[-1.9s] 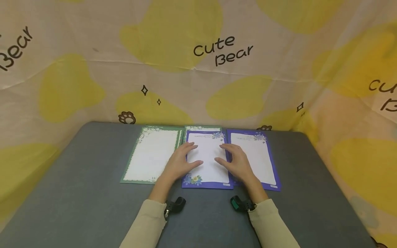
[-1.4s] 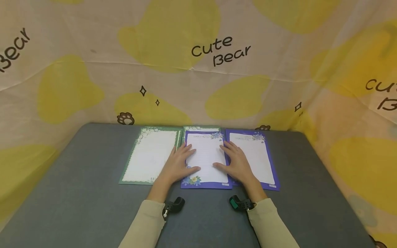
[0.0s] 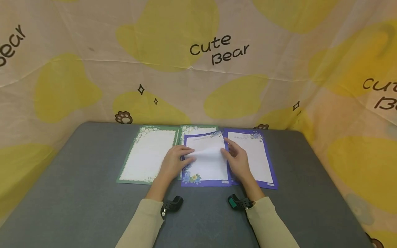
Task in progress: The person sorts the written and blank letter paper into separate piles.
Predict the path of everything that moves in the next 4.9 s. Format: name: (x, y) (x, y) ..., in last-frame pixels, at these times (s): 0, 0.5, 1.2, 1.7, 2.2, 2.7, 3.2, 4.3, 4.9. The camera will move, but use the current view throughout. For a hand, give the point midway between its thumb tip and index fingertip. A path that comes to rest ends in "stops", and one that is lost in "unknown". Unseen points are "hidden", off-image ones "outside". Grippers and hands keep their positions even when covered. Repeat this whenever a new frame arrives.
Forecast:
purple-bordered floral letter sheet: (206, 158) (210, 153) (219, 150) (236, 149) (250, 151) (250, 155) stops
green-bordered floral letter sheet: (197, 130) (197, 130) (197, 130) (197, 130) (197, 130) (197, 130) (197, 130) (203, 151) (203, 155)
left hand: (192, 154) (190, 144) (199, 145) (217, 143) (228, 146) (228, 149) (228, 150) (196, 156) (196, 162)
right hand: (220, 144) (225, 143) (233, 142) (253, 139) (269, 143) (267, 149) (266, 151) (218, 153) (211, 163)

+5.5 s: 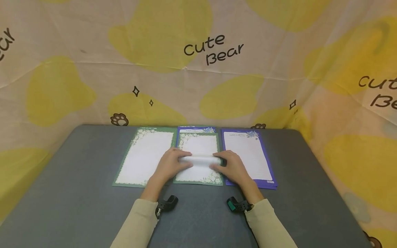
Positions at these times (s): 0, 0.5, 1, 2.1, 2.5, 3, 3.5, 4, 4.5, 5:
green-bordered floral letter sheet: (199, 158) (201, 157) (201, 156) (174, 155) (152, 155) (140, 159) stops
purple-bordered floral letter sheet: (197, 130) (197, 130) (197, 130) (197, 130) (197, 130) (197, 130) (197, 130) (197, 130) (199, 156) (200, 158)
left hand: (190, 160) (190, 157) (181, 142) (158, 148) (135, 147) (124, 152) (129, 155) (149, 149) (191, 156) (194, 161)
right hand: (210, 160) (214, 148) (215, 146) (191, 150) (170, 152) (161, 156) (166, 156) (205, 154) (208, 160) (207, 163)

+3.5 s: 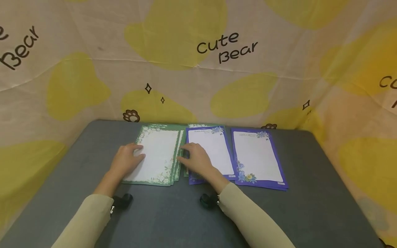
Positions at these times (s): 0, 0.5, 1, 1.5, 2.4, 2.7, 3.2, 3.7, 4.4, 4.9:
purple-bordered floral letter sheet: (210, 152) (210, 152) (208, 155) (210, 157) (213, 157) (217, 154) (228, 151) (248, 152) (258, 157) (258, 158)
left hand: (140, 151) (160, 145) (201, 154) (204, 159) (204, 155) (203, 150) (207, 147) (227, 150) (240, 157) (235, 152)
right hand: (176, 153) (215, 153) (217, 159) (217, 162) (224, 147) (226, 145) (238, 141) (261, 144) (274, 151) (272, 151)

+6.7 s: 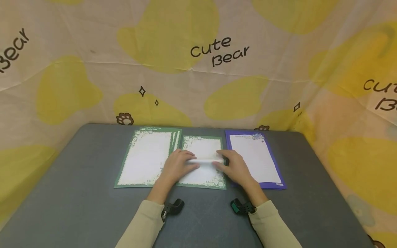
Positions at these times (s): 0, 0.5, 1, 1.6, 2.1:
green-bordered floral letter sheet: (203, 161) (206, 158) (206, 155) (175, 153) (154, 156)
left hand: (195, 163) (196, 155) (186, 144) (157, 147) (136, 151)
right hand: (213, 157) (218, 149) (219, 144) (190, 149) (171, 154)

